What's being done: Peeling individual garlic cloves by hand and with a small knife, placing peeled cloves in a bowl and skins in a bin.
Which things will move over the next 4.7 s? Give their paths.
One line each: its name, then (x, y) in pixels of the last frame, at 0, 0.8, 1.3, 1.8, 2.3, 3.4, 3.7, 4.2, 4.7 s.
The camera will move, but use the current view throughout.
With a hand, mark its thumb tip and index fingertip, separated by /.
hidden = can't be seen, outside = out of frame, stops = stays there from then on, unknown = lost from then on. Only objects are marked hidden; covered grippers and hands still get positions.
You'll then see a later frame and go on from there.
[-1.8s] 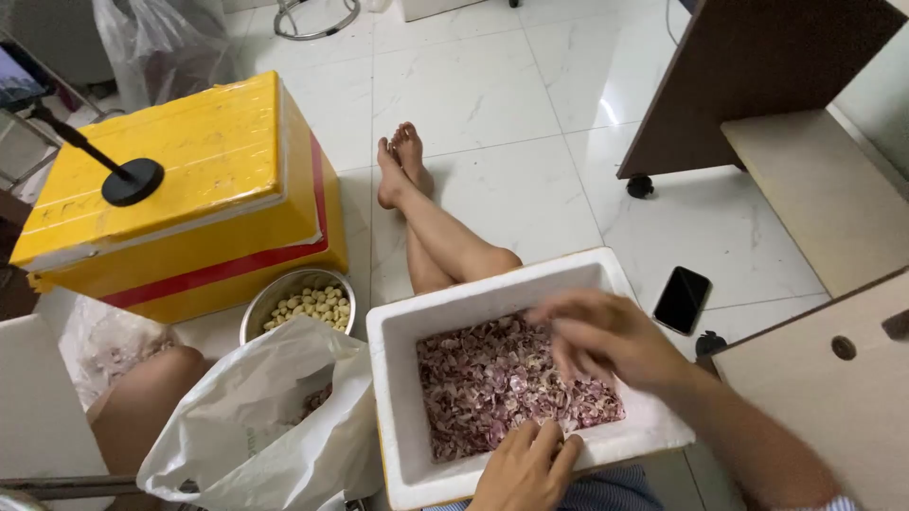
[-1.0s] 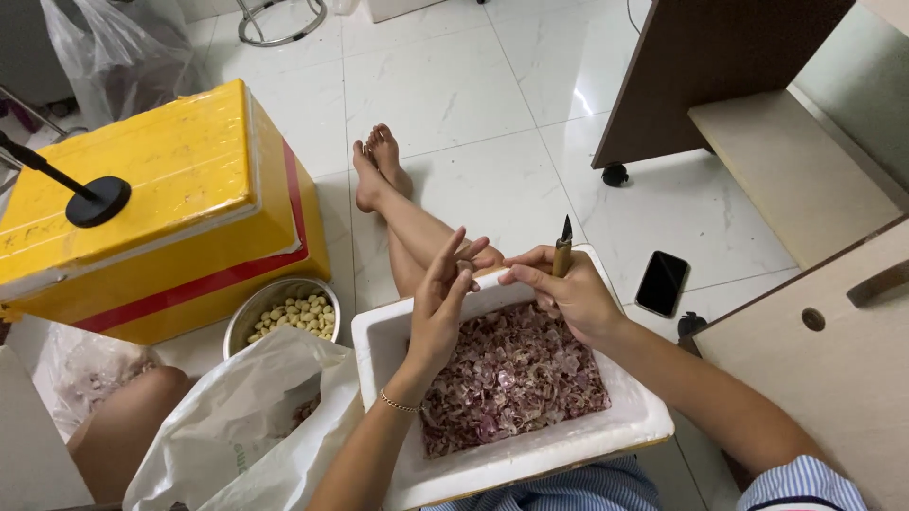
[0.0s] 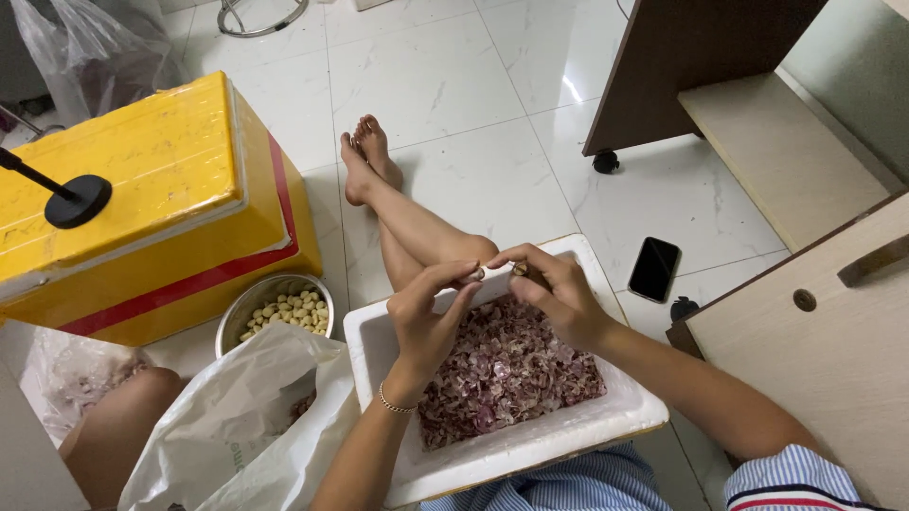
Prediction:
small wooden-handled knife: (524, 270) (517, 284) (517, 281) (516, 283) (515, 285) (508, 290) (509, 288) (508, 290) (498, 293)
garlic clove: (476, 275) (470, 282) (467, 281) (466, 281) hidden (462, 284) stops
left hand: (478, 280)/(472, 264) (462, 282)/(468, 265) (462, 281)/(468, 266) (460, 278)/(471, 266) (454, 275)/(472, 268) (457, 279)/(481, 268) (450, 276)/(470, 264) stops
right hand: (513, 280)/(492, 272) (518, 294)/(507, 257) (515, 290)/(512, 252) (515, 290)/(508, 251) (512, 294)/(503, 253) (508, 301)/(492, 262) (509, 300)/(495, 261) (509, 300)/(492, 265) (506, 295)/(477, 275)

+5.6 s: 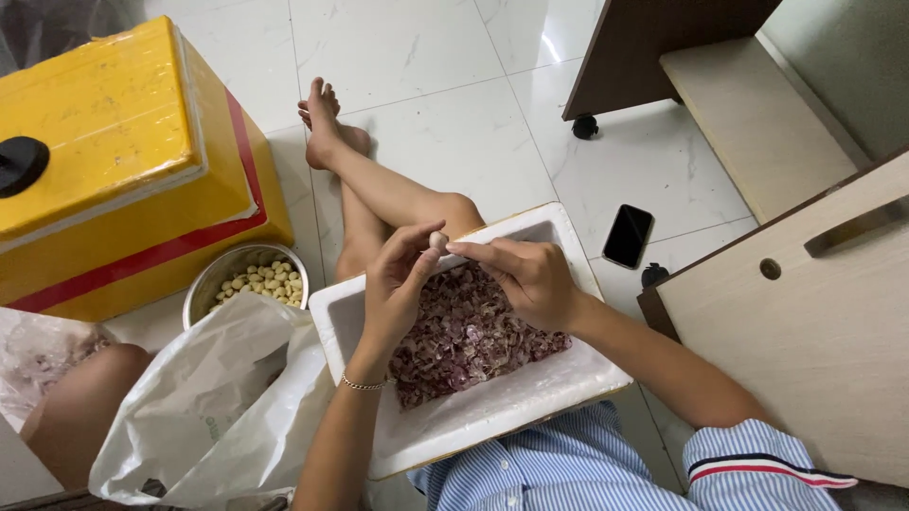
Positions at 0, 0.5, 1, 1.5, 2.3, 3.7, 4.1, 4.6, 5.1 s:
small wooden-handled knife: hidden hidden hidden (484, 277) (486, 276) (465, 257) stops
garlic clove: (438, 243) (437, 242) (431, 245) (422, 241) (399, 229) (433, 248) stops
left hand: (435, 248)/(440, 221) (430, 248)/(433, 219) (425, 250)/(430, 220) (416, 247)/(420, 218) (399, 230)/(395, 205) (430, 249)/(432, 233) (430, 250)/(428, 232) stops
right hand: (481, 258)/(450, 244) (478, 249)/(448, 234) (481, 249)/(453, 232) (477, 285)/(465, 277) (492, 286)/(468, 268) (468, 260)/(444, 240) (472, 262)/(443, 250) (475, 256)/(445, 246) (473, 263)/(448, 243)

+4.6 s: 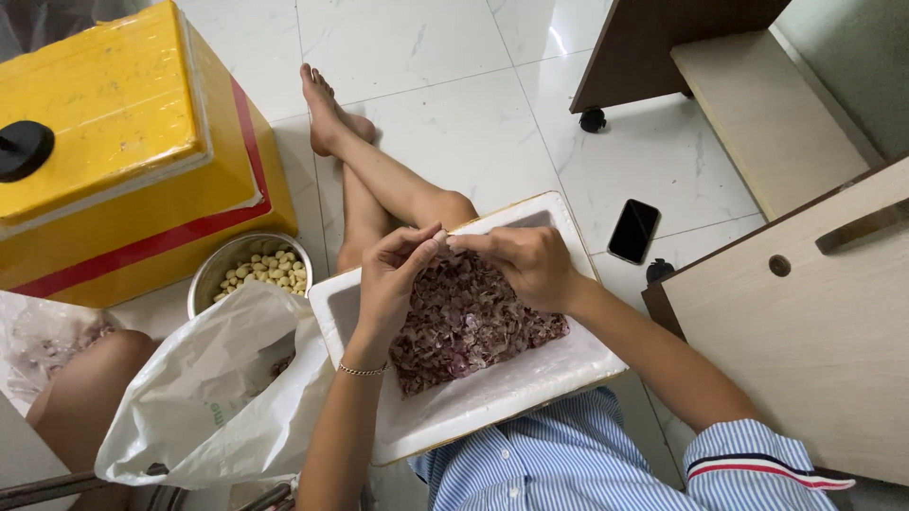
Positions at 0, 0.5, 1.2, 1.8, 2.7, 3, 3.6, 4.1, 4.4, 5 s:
small wooden-handled knife: (473, 249) (472, 250) (474, 249) (482, 236) (475, 251) (477, 242) (458, 251) (457, 236) (463, 243) (472, 245)
garlic clove: (442, 237) (437, 237) (440, 238) (438, 234) (475, 231) (488, 220) (514, 200) (508, 208) (502, 215) (500, 218)
left hand: (436, 242)/(436, 224) (433, 238)/(434, 218) (441, 244)/(435, 222) (438, 238)/(435, 216) (451, 240)/(434, 235) (508, 275)/(509, 241) (454, 255)/(484, 265) (459, 240)/(475, 231) (460, 252)/(468, 220) (471, 257)/(478, 228)
right hand: (482, 248)/(452, 238) (481, 254)/(456, 235) (470, 257)/(447, 233) (479, 242)/(476, 237) (473, 254)/(456, 250) (477, 249)/(461, 242) (504, 215)/(487, 205) (515, 205)/(503, 188) (504, 215)/(495, 193) (497, 225)/(494, 201)

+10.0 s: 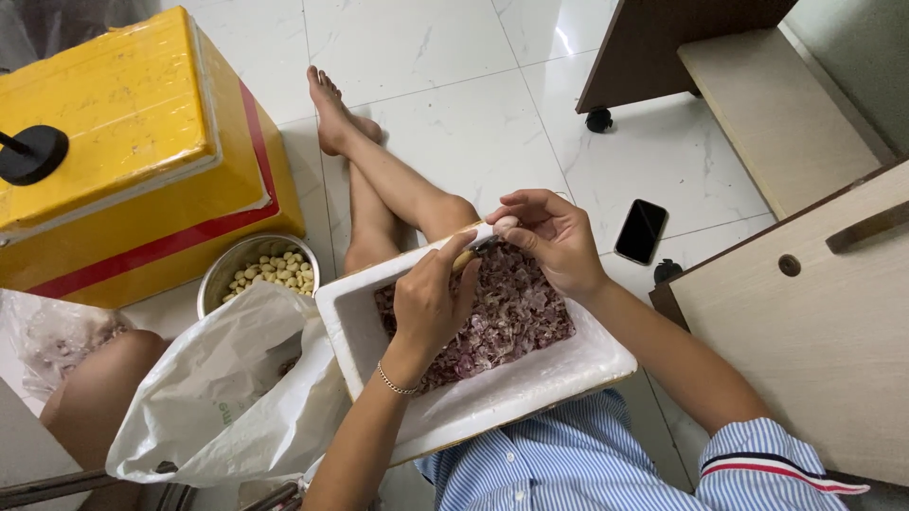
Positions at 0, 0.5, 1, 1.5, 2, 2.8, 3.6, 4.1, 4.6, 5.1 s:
left hand: (474, 260)/(474, 227) (478, 263)/(473, 230) (475, 259)/(471, 227) (476, 262)/(473, 230) (476, 260)/(472, 228) (474, 261)/(472, 229) (480, 263)/(481, 233) (485, 265)/(494, 240) (473, 267)/(500, 248) (469, 262)/(492, 240)
right hand: (499, 232)/(500, 200) (508, 226)/(503, 211) (507, 227)/(503, 209) (509, 226)/(504, 209) (511, 228)/(511, 212) (511, 228)/(513, 212) (509, 229)/(507, 214) (504, 230)/(498, 214) (508, 234)/(505, 222) (507, 234)/(503, 222)

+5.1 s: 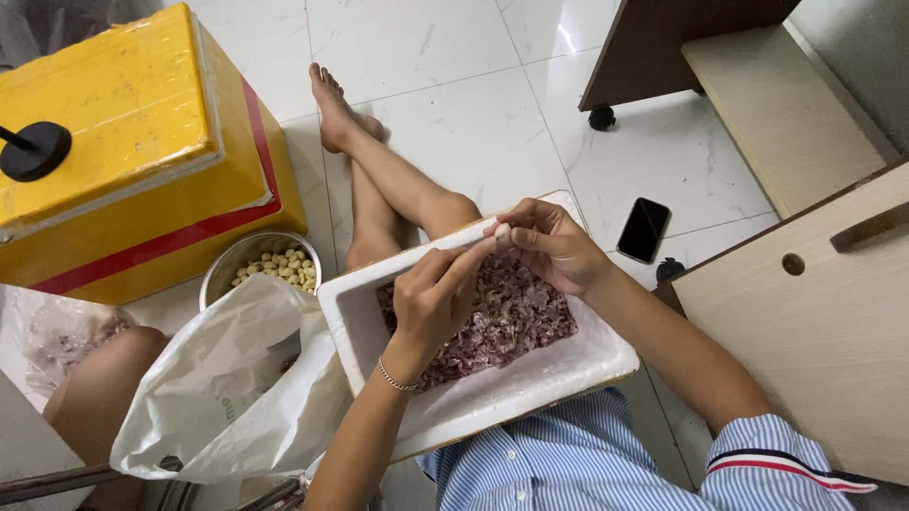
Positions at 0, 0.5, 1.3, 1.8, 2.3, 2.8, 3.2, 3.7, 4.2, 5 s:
left hand: (472, 260)/(496, 238) (484, 269)/(499, 246) (486, 274)/(505, 255) (481, 271)/(504, 253) (477, 267)/(498, 249) (483, 272)/(502, 251) (479, 269)/(502, 244) (477, 266)/(496, 242) (465, 262)/(486, 239) (487, 310)/(463, 333)
right hand: (511, 232)/(506, 220) (511, 229)/(499, 225) (502, 235)/(490, 239) (499, 232)/(490, 240) (501, 236)/(491, 238) (504, 229)/(488, 231) (502, 230)/(490, 235) (502, 234)/(490, 236) (505, 231)/(491, 229) (497, 234)/(489, 227)

